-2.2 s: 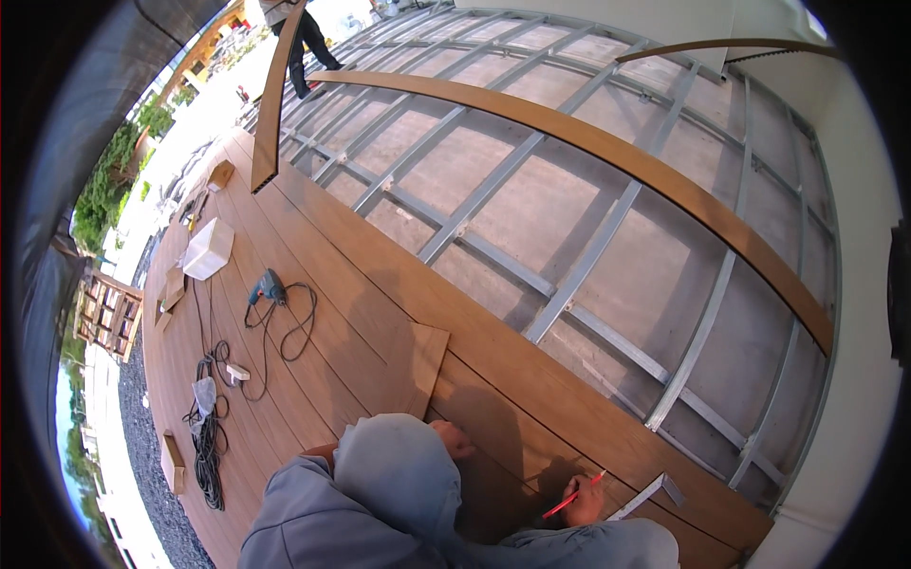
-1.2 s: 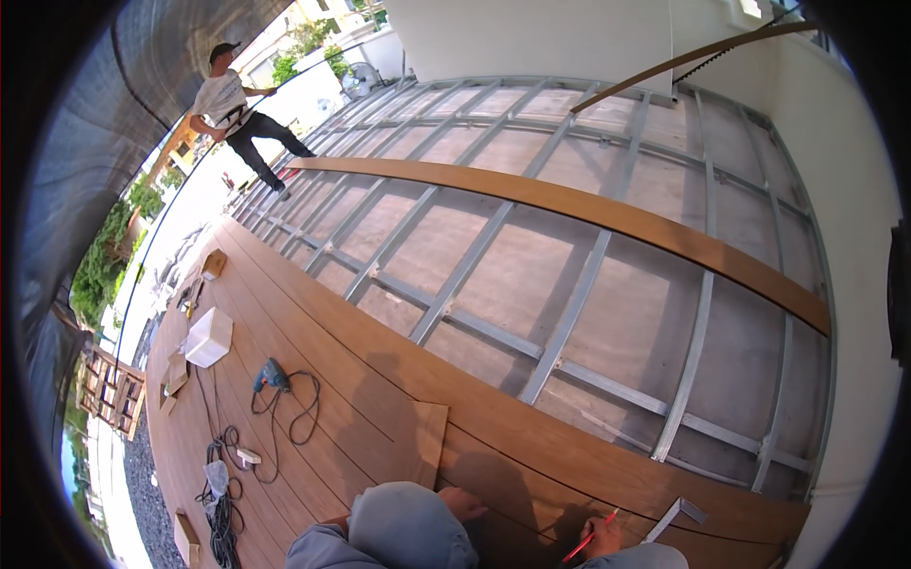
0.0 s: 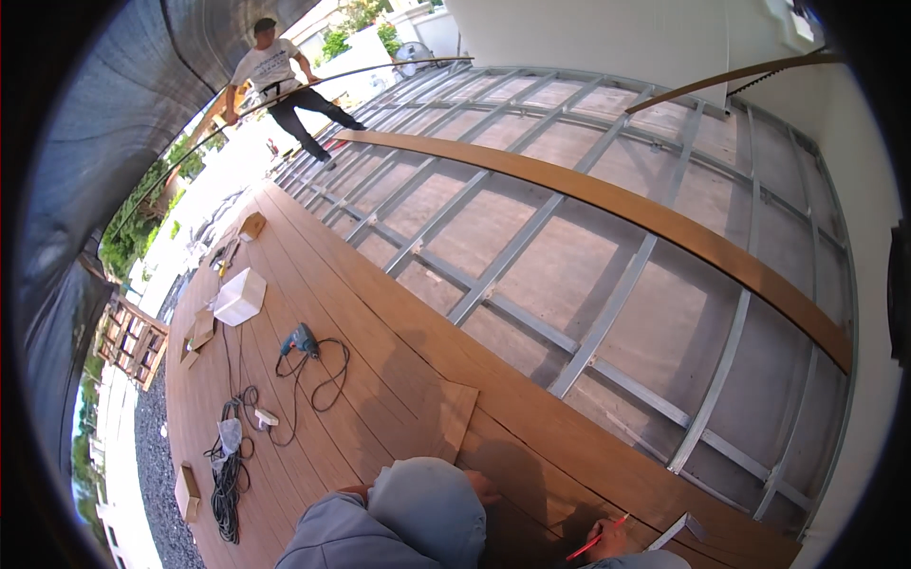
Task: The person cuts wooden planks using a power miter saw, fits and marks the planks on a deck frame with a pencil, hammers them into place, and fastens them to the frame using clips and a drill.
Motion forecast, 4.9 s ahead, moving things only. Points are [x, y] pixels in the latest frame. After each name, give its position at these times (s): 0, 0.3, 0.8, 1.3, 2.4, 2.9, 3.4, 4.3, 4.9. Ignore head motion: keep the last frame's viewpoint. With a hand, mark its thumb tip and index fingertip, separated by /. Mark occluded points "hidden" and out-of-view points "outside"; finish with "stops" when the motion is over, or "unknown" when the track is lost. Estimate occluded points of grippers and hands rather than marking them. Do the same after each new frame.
red carpenter pencil: [596, 538] [601, 536] [601, 536] [603, 540] [587, 535] [587, 537] [588, 535] [637, 531] [719, 489]
long brown deck plank: [270, 101] [270, 101] [270, 101] [270, 101] [270, 101] [270, 101] [270, 101] [270, 101] [596, 365]
left hand: [502, 498]/[489, 497] [501, 499]/[486, 498] [505, 509]/[489, 509] [504, 502]/[487, 504] [488, 492]/[464, 497] [484, 492]/[462, 495] [483, 491]/[460, 495] [496, 444]/[497, 441] [630, 387]/[611, 375]
right hand: [593, 531]/[596, 530] [593, 539]/[601, 533] [602, 524]/[606, 519] [604, 529]/[606, 523] [585, 531]/[590, 528] [586, 530]/[591, 527] [587, 528]/[592, 526] [643, 518]/[650, 514] [724, 479]/[724, 484]

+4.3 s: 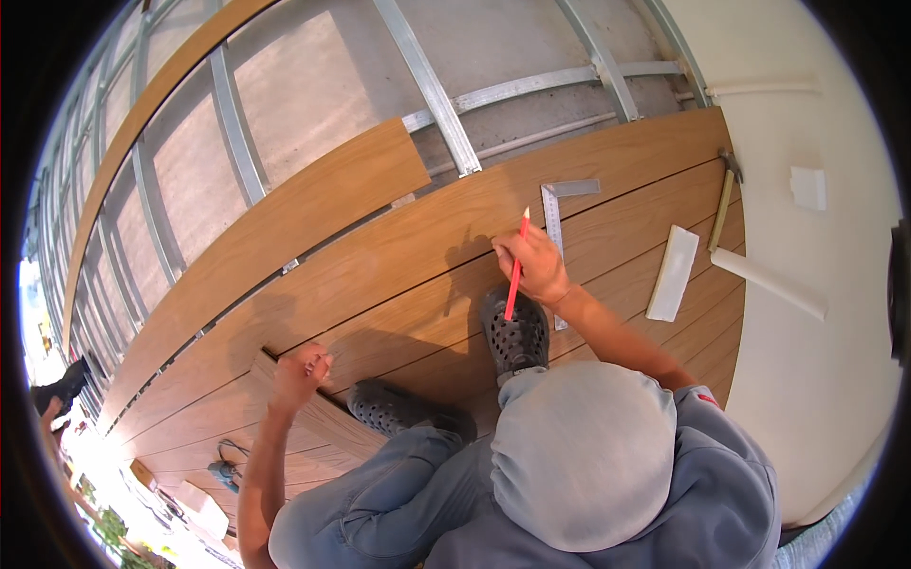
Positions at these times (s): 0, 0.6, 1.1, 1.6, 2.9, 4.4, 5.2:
red carpenter pencil: [517, 265] [558, 129] [560, 131] [560, 131] [557, 131] [554, 194] [697, 196]
long brown deck plank: [221, 275] [249, 248] [278, 234] [278, 230] [288, 227] [248, 277] [248, 277]
flat white tapping block: [672, 273] [672, 273] [672, 273] [672, 273] [672, 273] [434, 241] [260, 188]
left hand: [326, 359]/[324, 354] [342, 166]/[317, 180] [384, 142]/[355, 162] [383, 142]/[359, 159] [372, 153]/[345, 148] [390, 223]/[384, 201] [224, 198]/[223, 187]
right hand: [506, 247]/[506, 239] [550, 117]/[556, 120] [551, 119]/[559, 122] [551, 117]/[558, 120] [552, 118]/[557, 121] [546, 183]/[554, 157] [723, 203]/[725, 207]

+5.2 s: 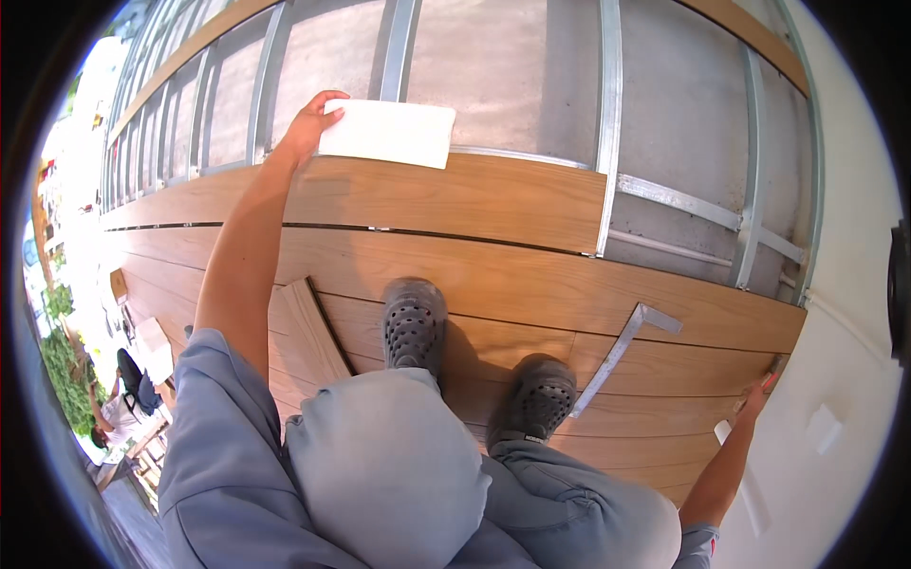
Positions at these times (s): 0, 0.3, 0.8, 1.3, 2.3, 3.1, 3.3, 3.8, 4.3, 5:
red carpenter pencil: [742, 388] [773, 416] [644, 76] outside [443, 59] [467, 67] [478, 65] [421, 68] [424, 75] [260, 83]
flat white tapping block: [387, 132] [375, 132] [409, 128] [425, 128] [410, 134] [423, 133] [366, 129] [296, 144] [240, 155] [260, 150]
claw hammer: [762, 387] [759, 406] [585, 63] outside [419, 52] [418, 58] [410, 62] [345, 73] [336, 85] [225, 106]
left hand: [343, 116]/[348, 104] [349, 116]/[354, 105] [379, 114]/[372, 103] [380, 113]/[368, 105] [371, 120]/[362, 110] [378, 116]/[368, 107] [336, 116]/[331, 107] [286, 128]/[292, 121] [241, 147]/[245, 135] [267, 169]/[251, 158]
right hand: [754, 383]/[753, 386] [758, 394]/[755, 394] [649, 107]/[659, 99] [502, 18]/[501, 12] [477, 55]/[479, 52] [501, 68]/[498, 65] [503, 74]/[502, 64] [438, 78]/[437, 62] [424, 95]/[428, 75] [274, 92]/[281, 84]

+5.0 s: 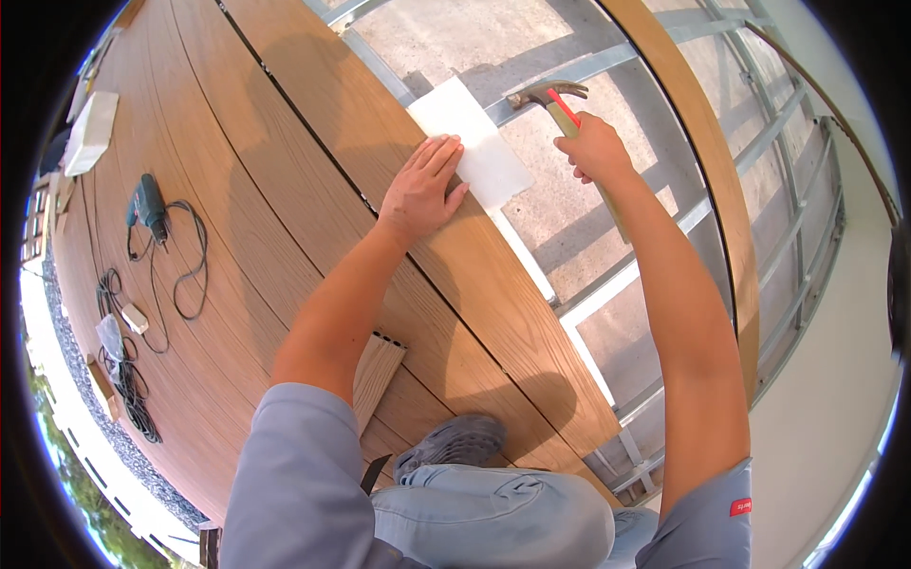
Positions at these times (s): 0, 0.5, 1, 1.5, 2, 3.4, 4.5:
red carpenter pencil: [564, 108] [588, 76] [641, 61] [575, 98] [554, 123] [538, 130] [594, 92]
claw hammer: [576, 139] [603, 109] [641, 96] [593, 129] [565, 135] [562, 157] [597, 120]
left hand: [461, 181]/[461, 145] [459, 186]/[456, 152] [461, 189]/[458, 155] [457, 189]/[456, 156] [455, 191]/[456, 159] [451, 187]/[451, 156] [461, 197]/[459, 167]
right hand: [565, 145]/[571, 140] [595, 111]/[595, 103] [624, 96]/[622, 82] [596, 118]/[598, 108] [581, 142]/[573, 128] [578, 129]/[578, 122] [577, 125]/[578, 115]

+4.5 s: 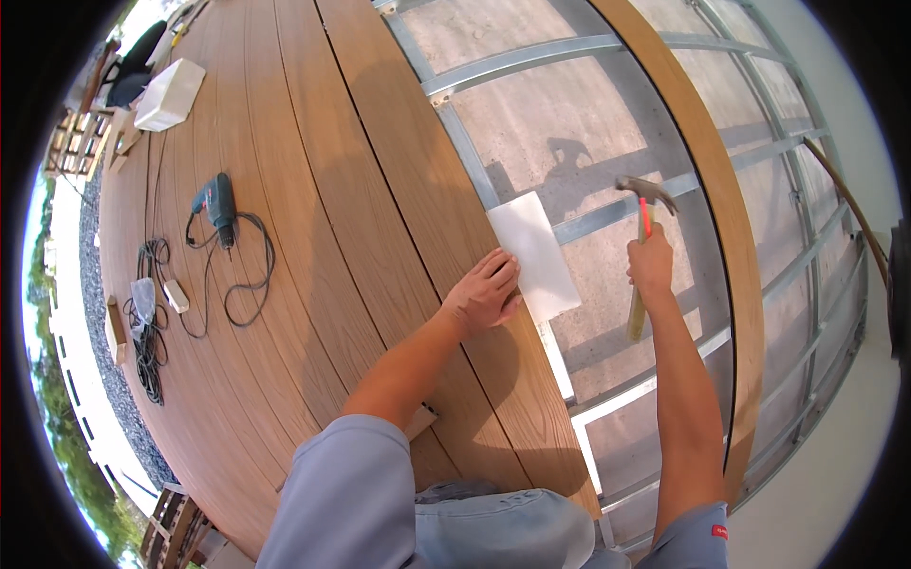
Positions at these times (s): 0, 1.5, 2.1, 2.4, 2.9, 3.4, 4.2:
red carpenter pencil: [646, 219] outside outside [490, 556] [526, 534] hidden hidden
flat white tapping block: [534, 256] [528, 242] [513, 185] [434, 278] [311, 370] [324, 389] [326, 387]
claw hammer: [643, 246] outside [495, 567] [499, 557] hidden hidden hidden
left hand: [511, 296]/[514, 269] [514, 233]/[536, 199] [495, 124]/[519, 121] [404, 236]/[410, 222] [284, 341]/[282, 332] [323, 383]/[310, 362] [257, 290]/[248, 286]
right hand: [625, 249]/[628, 237] outside [487, 564]/[487, 565] [489, 554]/[487, 562] [529, 535]/[530, 539] [549, 516]/[552, 518] [603, 513]/[609, 513]

